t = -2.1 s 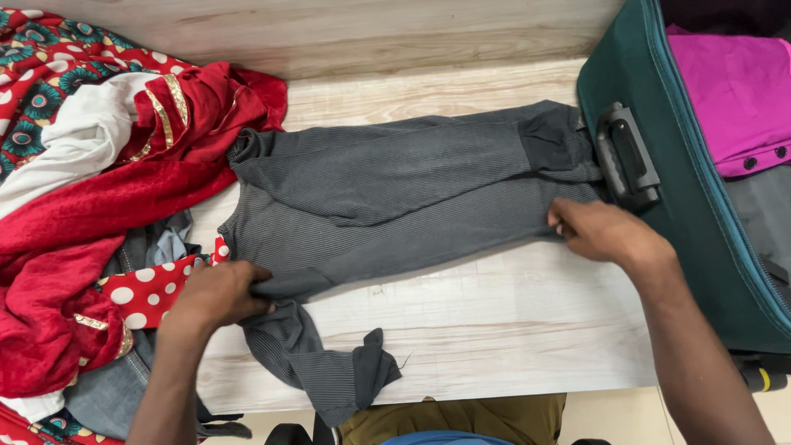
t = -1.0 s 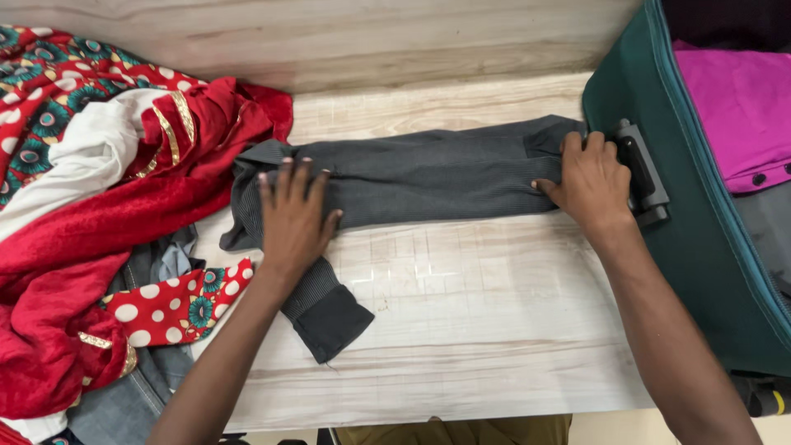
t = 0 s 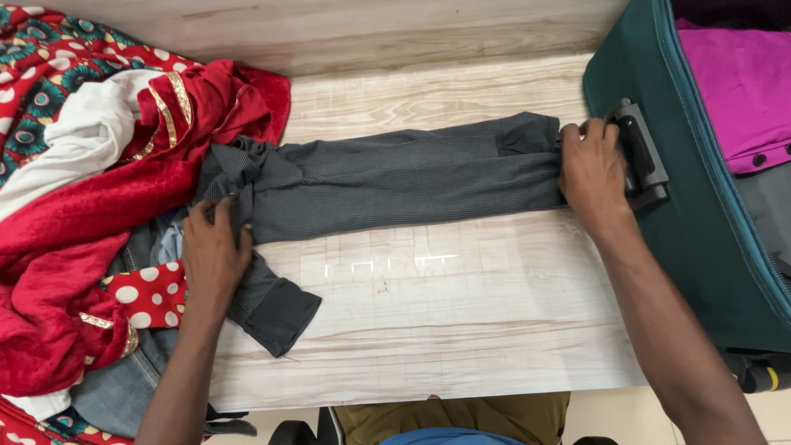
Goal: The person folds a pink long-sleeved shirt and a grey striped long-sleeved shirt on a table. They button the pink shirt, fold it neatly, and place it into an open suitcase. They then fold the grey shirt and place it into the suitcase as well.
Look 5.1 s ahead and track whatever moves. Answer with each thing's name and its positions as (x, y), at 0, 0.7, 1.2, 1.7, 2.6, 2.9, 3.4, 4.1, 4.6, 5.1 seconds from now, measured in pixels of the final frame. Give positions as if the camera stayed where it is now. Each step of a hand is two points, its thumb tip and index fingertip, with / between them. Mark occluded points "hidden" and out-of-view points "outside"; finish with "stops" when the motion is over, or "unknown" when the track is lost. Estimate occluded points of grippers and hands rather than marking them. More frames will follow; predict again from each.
grey striped long-sleeved shirt: (383, 185) (396, 179) (393, 183) (396, 185) (400, 180) (396, 184) (397, 178) (399, 182) (376, 185) (365, 184)
left hand: (249, 228)/(234, 197) (290, 175)/(294, 159) (241, 180)/(242, 147) (242, 183)/(251, 156) (231, 169)/(234, 148) (235, 207)/(239, 193) (286, 203)/(277, 180) (377, 184)/(356, 147) (426, 143)/(451, 146) (447, 158)/(404, 120)
right hand: (572, 167)/(568, 136) (358, 296)/(349, 256) (519, 139)/(501, 132) (550, 157)/(541, 148) (559, 92)/(555, 90) (557, 165)/(558, 157) (532, 160)/(566, 131) (534, 164)/(571, 130) (503, 110)/(514, 74) (482, 169)/(512, 149)

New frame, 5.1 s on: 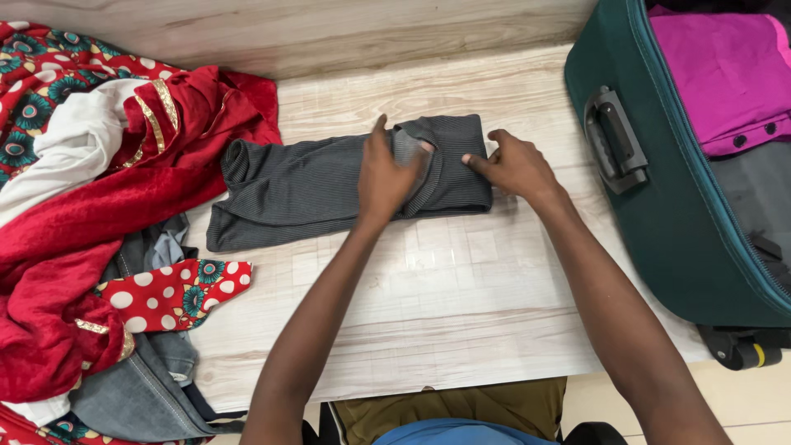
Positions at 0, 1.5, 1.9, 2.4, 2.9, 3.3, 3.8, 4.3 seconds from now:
grey striped long-sleeved shirt: (350, 183) (413, 178) (383, 181) (361, 187) (343, 203) (359, 183) (429, 78) (441, 191)
left hand: (429, 153)/(386, 118) (423, 151)/(417, 133) (339, 198)/(323, 163) (321, 207)/(276, 156) (303, 224)/(264, 188) (365, 204)/(329, 165) (352, 138)/(401, 137) (418, 166)/(396, 158)
right hand: (465, 162)/(495, 142) (466, 149)/(449, 121) (438, 169)/(473, 163) (410, 168)/(446, 166) (382, 190)/(423, 178) (397, 172)/(418, 153) (444, 101)/(451, 57) (467, 164)/(487, 146)

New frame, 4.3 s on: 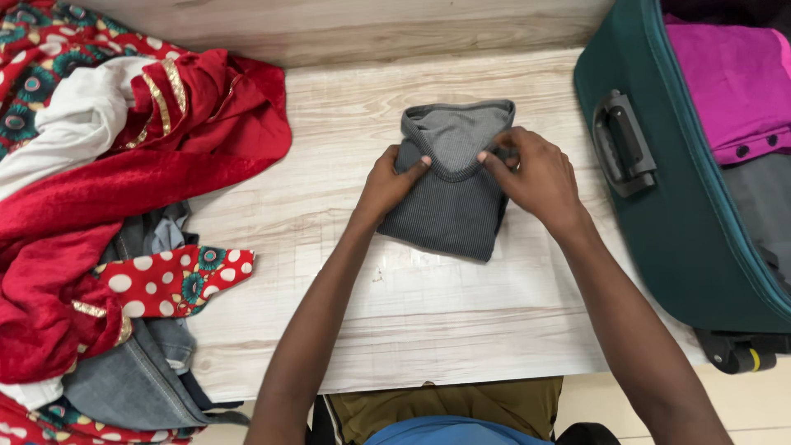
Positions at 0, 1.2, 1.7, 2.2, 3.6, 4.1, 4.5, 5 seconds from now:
grey striped long-sleeved shirt: (450, 185) (454, 180) (459, 175) (592, 93) outside outside outside outside
left hand: (428, 160)/(404, 150) (441, 158)/(403, 157) (450, 150)/(418, 129) (560, 60)/(515, 12) (775, 221)/outside (723, 248)/(722, 218) (703, 250)/(694, 235) (747, 167)/(782, 112)
right hand: (479, 159)/(500, 143) (479, 171)/(502, 168) (479, 167)/(519, 137) (616, 101)/(730, 37) (763, 228)/outside (738, 215)/(776, 143) (728, 220)/(768, 148) (748, 116)/(782, 51)

